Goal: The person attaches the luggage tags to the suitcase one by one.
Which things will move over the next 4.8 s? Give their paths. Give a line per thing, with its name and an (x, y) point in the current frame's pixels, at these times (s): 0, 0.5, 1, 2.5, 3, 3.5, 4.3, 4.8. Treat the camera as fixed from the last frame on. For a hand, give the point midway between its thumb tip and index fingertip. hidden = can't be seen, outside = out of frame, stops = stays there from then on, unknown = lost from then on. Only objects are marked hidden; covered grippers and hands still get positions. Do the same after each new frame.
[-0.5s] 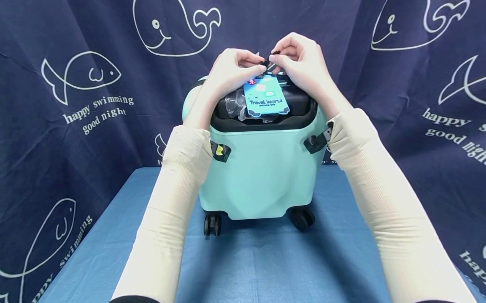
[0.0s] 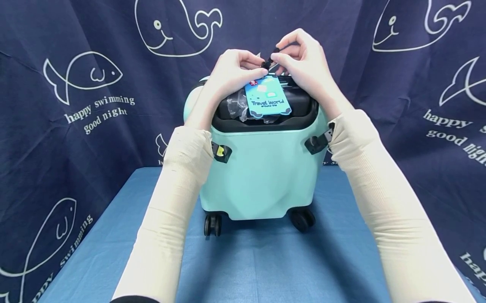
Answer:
right hand: (281, 49) (274, 53) (275, 57) (277, 64) (275, 61) (278, 62) (278, 65) (274, 62)

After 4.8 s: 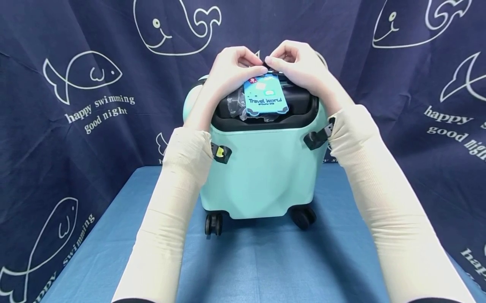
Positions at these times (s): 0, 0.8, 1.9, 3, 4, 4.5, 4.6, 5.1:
left hand: (267, 66) (270, 68) (268, 68) (250, 63) (257, 97) stops
right hand: (273, 60) (280, 62) (272, 59) (273, 57) (273, 56) (268, 52) (267, 54) (266, 61)

